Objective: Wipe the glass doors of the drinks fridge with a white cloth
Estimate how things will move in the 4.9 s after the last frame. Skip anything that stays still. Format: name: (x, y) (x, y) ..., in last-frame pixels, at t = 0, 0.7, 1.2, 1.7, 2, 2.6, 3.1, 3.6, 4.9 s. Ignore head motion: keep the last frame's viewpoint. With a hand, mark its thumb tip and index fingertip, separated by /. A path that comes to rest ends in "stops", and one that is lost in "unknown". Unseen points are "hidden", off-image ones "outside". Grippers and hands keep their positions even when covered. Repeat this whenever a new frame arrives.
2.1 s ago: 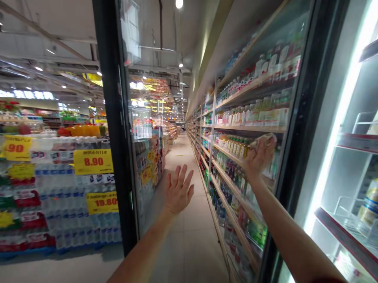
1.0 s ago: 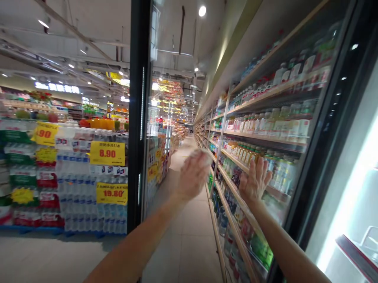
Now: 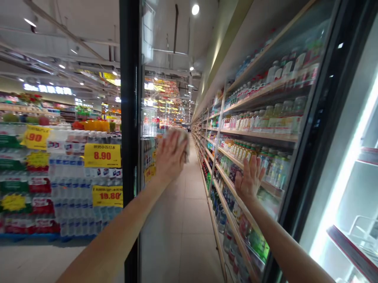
white cloth: (178, 143) (209, 169) (192, 147) (176, 125) (199, 141) (203, 165) (181, 174) (171, 155) (219, 167)
left hand: (184, 155)/(189, 142) (203, 175)/(213, 166) (193, 162)/(201, 151) (194, 148)/(198, 134) (204, 159)/(210, 147) (199, 174)/(208, 165) (183, 186)/(190, 175) (180, 176)/(185, 163) (213, 172)/(224, 164)

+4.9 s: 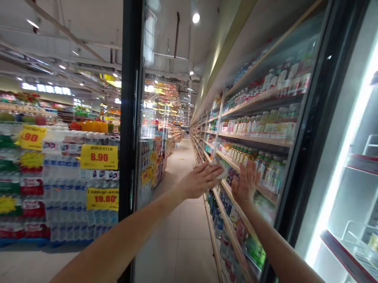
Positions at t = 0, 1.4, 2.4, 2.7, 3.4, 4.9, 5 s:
white cloth: (214, 171) (181, 114) (188, 188) (166, 174) (170, 155) (198, 134) (213, 162)
left hand: (209, 175)/(220, 167) (197, 138)/(200, 124) (181, 191)/(191, 182) (170, 191)/(177, 179) (179, 181)/(185, 169) (206, 162)/(211, 149) (209, 174)/(217, 163)

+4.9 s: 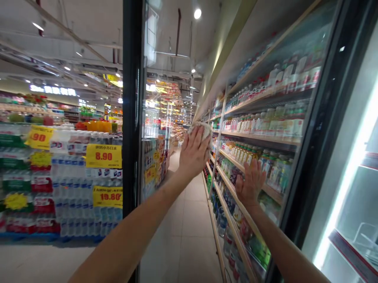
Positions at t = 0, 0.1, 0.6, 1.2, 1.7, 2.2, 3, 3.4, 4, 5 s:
white cloth: (201, 134) (217, 162) (205, 160) (178, 117) (199, 125) (212, 144) (186, 183) (204, 168) (210, 156) (250, 154)
left hand: (210, 162)/(215, 148) (213, 174)/(221, 163) (199, 167)/(208, 156) (191, 137)/(191, 122) (196, 135)/(201, 122) (207, 154)/(215, 143) (186, 192)/(193, 180) (204, 186)/(213, 174) (196, 176)/(193, 157) (191, 178)/(192, 163)
right hand: (238, 176)/(245, 163) (238, 176)/(245, 163) (239, 177)/(246, 163) (239, 177)/(245, 163) (238, 177)/(245, 164) (239, 177)/(246, 164) (237, 176)/(243, 163) (238, 176)/(244, 163) (204, 170)/(208, 156) (245, 172)/(242, 159)

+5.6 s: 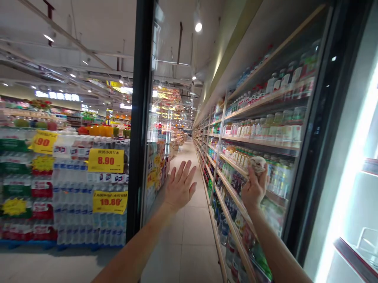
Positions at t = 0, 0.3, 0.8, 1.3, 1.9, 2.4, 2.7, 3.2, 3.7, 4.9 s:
white cloth: (257, 166) (253, 166) (207, 192) (220, 205) (279, 207) (290, 185) (237, 175) (228, 170) (238, 157) (208, 175)
right hand: (254, 181)/(252, 167) (243, 179)/(247, 166) (210, 205)/(204, 194) (225, 215)/(219, 201) (258, 212)/(264, 201) (268, 190)/(277, 180) (238, 185)/(235, 173) (230, 179)/(228, 168) (230, 171)/(231, 160) (215, 183)/(211, 174)

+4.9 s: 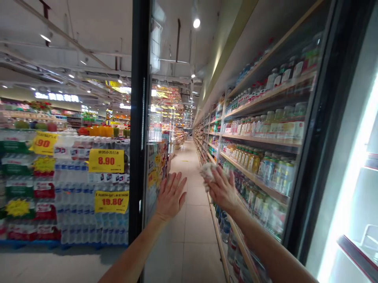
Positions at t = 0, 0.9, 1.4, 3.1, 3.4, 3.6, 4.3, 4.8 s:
white cloth: (209, 173) (214, 175) (263, 162) hidden (220, 176) (274, 152) (226, 155) (226, 163)
black-framed glass fridge door: (217, 175) (218, 175) (219, 174) (197, 167) (214, 171) (214, 168) (214, 170) (216, 168)
right hand: (216, 180)/(212, 172) (221, 183)/(216, 176) (245, 178)/(248, 167) (183, 190)/(182, 177) (228, 180)/(228, 171) (252, 167)/(255, 156) (220, 167)/(216, 158) (220, 185)/(217, 176)

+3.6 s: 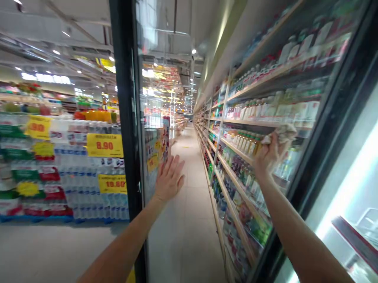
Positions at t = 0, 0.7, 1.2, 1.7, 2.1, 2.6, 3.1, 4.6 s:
white cloth: (282, 135) (227, 139) (226, 148) (203, 158) (202, 160) (198, 187) (224, 178) (248, 131)
black-framed glass fridge door: (213, 153) (213, 155) (215, 152) (206, 144) (213, 140) (220, 145) (220, 148) (223, 143)
left hand: (182, 176)/(183, 162) (181, 176)/(183, 163) (180, 175)/(183, 161) (181, 172)/(183, 159) (183, 168)/(185, 156) (183, 168)/(185, 155) (183, 167)/(185, 155) (185, 162)/(187, 151)
right hand: (254, 152)/(259, 139) (219, 152)/(216, 142) (219, 170)/(216, 161) (205, 176)/(200, 172) (206, 179)/(200, 173) (206, 193)/(201, 188) (232, 183)/(227, 179) (240, 146)/(240, 136)

